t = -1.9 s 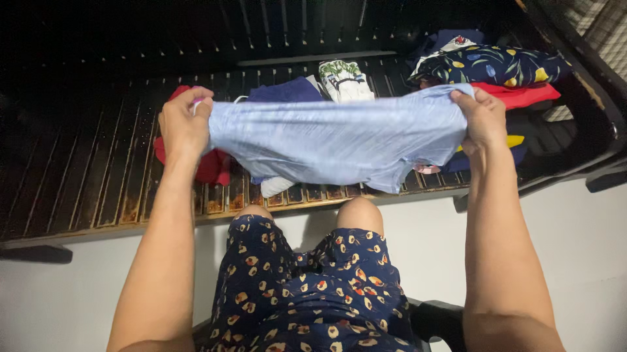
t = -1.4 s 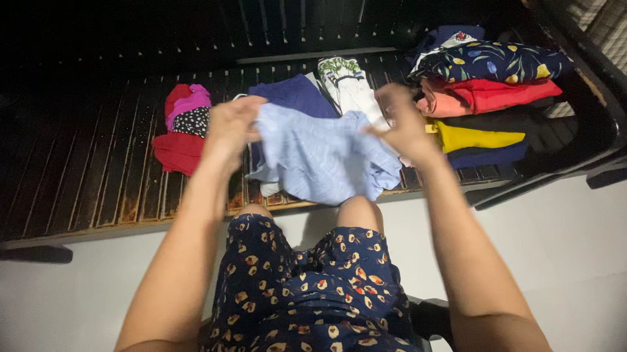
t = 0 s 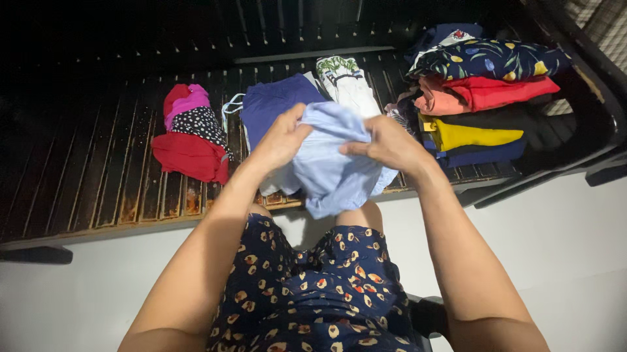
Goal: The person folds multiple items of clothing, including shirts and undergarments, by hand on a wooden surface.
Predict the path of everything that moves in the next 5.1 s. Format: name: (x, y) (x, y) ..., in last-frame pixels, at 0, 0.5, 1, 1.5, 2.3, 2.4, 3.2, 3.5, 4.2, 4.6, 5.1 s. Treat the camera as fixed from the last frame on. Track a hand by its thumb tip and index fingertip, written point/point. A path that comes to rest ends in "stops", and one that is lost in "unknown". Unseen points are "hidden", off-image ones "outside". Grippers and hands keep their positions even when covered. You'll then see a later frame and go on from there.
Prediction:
light blue shirt: (338, 159) (328, 168) (334, 173) (335, 168) (339, 159) (342, 157) (342, 154) (325, 166) (341, 146) (329, 141) (324, 92)
left hand: (317, 125)/(321, 117) (316, 145)/(318, 137) (319, 156)/(322, 147) (323, 158)/(328, 144) (335, 150)/(342, 143) (339, 157)/(346, 138) (333, 138)/(341, 134) (327, 123)/(325, 100) (263, 64)/(278, 78) (166, 18)/(198, 32) (141, 5)/(172, 1)
right hand: (347, 153)/(352, 145) (347, 162)/(366, 159) (351, 165)/(363, 160) (347, 158)/(347, 149) (355, 114)/(346, 104) (355, 108)/(350, 99) (352, 119)/(342, 103) (333, 153)/(328, 118) (388, 125)/(374, 116) (413, 143)/(405, 121) (449, 96)/(441, 85)

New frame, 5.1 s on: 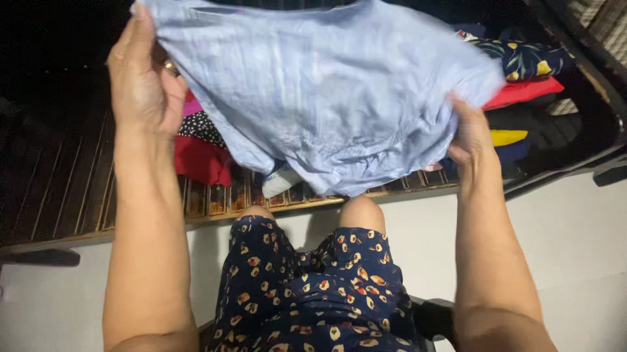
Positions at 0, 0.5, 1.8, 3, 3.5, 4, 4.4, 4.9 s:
light blue shirt: (323, 93) (314, 129) (333, 112) (332, 128) (350, 109) (328, 189) (342, 172) (364, 140)
left hand: (140, 8)/(171, 4) (220, 31)/(224, 26) (257, 98)/(262, 83) (235, 107)/(225, 74) (198, 75)/(206, 80) (344, 122)/(329, 106) (319, 165)/(317, 122) (285, 137)/(285, 134)
right hand: (449, 96)/(442, 85) (436, 130)/(464, 103) (476, 72)/(427, 73) (451, 99)/(455, 76) (515, 70)/(520, 61) (332, 146)/(323, 112) (348, 182)/(350, 161) (384, 72)/(379, 78)

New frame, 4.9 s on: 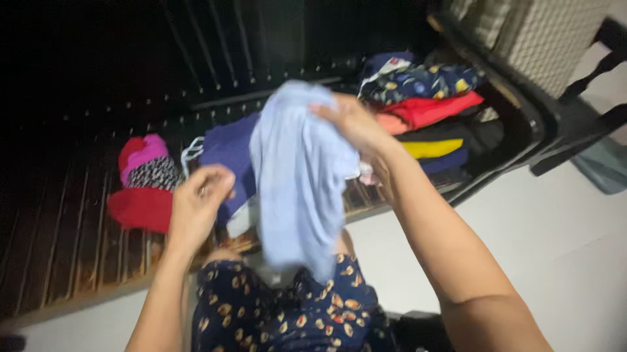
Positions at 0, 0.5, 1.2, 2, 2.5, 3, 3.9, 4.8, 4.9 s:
light blue shirt: (299, 176) (444, 42) (339, 36) stops
purple garment with light blue panel: (232, 156) (232, 156) (232, 156) (232, 156) (232, 156) (222, 135) (125, 244) hidden (146, 222)
left hand: (229, 180)/(230, 177) (234, 202)/(237, 200) (234, 197)/(238, 195) (207, 210)/(214, 212) (206, 205)/(212, 206) (191, 220)/(196, 220) (240, 217)/(253, 207) (225, 161)/(234, 154) (222, 162)/(227, 156)
right hand: (314, 108)/(311, 113) (460, 87)/(480, 79) (334, 153)/(335, 141) (245, 194)/(238, 173) (243, 176)/(242, 167) (251, 169)/(252, 168) (285, 80)/(282, 76) (285, 161)/(278, 159) (298, 141)/(291, 140)

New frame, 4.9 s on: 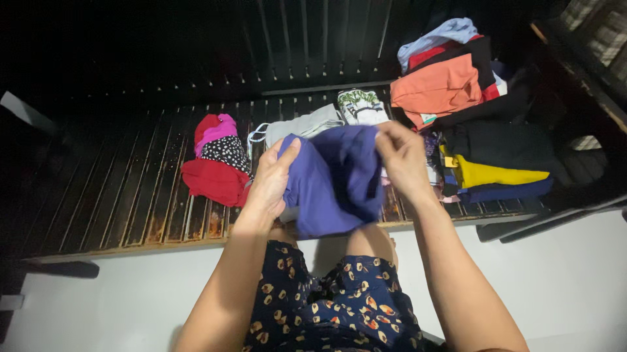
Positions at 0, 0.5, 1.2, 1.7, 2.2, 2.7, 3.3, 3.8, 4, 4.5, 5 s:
purple garment with light blue panel: (333, 179) (320, 187) (330, 198) (329, 188) (335, 192) (353, 202) (330, 205) (342, 201) (343, 196) (371, 189) (362, 192)
left hand: (299, 144)/(303, 139) (311, 150)/(311, 142) (330, 174)/(329, 168) (299, 157)/(297, 157) (257, 156)/(243, 151) (316, 169)/(326, 165) (306, 144)/(320, 146) (318, 139)/(327, 141) (321, 140)/(331, 145) (329, 175)/(332, 171) (313, 151)/(322, 160)
right hand: (373, 136)/(366, 135) (323, 173)/(331, 163) (340, 165)/(342, 180) (357, 156)/(356, 154) (395, 136)/(394, 138) (392, 137)/(389, 133) (349, 186)/(348, 175) (361, 185)/(357, 168) (369, 169)/(364, 171) (410, 139)/(403, 129) (418, 143)/(409, 135)

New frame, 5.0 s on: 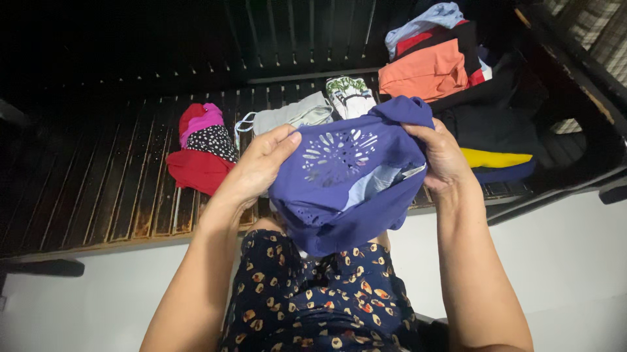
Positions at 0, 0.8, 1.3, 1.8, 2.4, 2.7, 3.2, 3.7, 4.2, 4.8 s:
purple garment with light blue panel: (351, 178) (361, 160) (355, 140) (347, 181) (336, 184) (335, 179) (341, 170) (339, 159) (340, 161) (345, 174)
left hand: (298, 137)/(309, 146) (279, 166)/(270, 154) (259, 131)/(257, 126) (315, 146)/(327, 138) (311, 144)/(318, 132) (318, 168)/(315, 150) (286, 150)/(293, 129) (298, 154)/(292, 141) (293, 146)/(297, 133) (312, 136)/(306, 127)
right hand: (406, 126)/(397, 118) (454, 82)/(450, 65) (472, 67)/(474, 49) (354, 164)/(361, 149) (377, 160)/(368, 148) (365, 133)/(356, 124) (374, 122)/(364, 113) (378, 134)/(365, 113) (383, 136)/(374, 117) (398, 129)/(362, 126)

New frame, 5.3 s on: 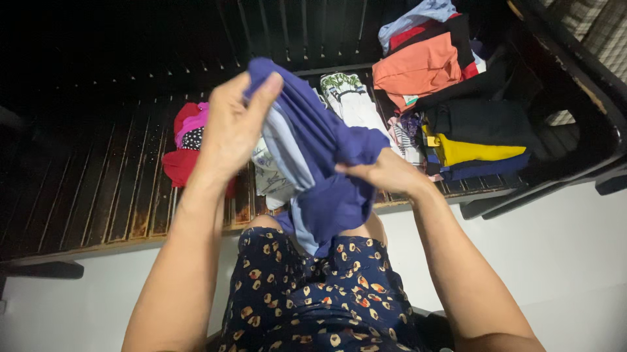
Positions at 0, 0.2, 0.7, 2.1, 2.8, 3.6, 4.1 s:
purple garment with light blue panel: (323, 161) (324, 156) (323, 136) (316, 168) (343, 129) (355, 137) (349, 142)
left hand: (278, 82)/(288, 89) (267, 66)/(275, 81) (257, 53)/(238, 42) (257, 84)/(263, 101) (335, 97)/(330, 92) (315, 131)/(325, 144) (316, 104)/(322, 120)
right hand: (343, 175)/(350, 166) (347, 156)/(345, 128) (363, 131)/(348, 127) (359, 147)/(349, 138) (343, 77)/(339, 64) (397, 74)/(358, 78) (397, 84)/(369, 75)

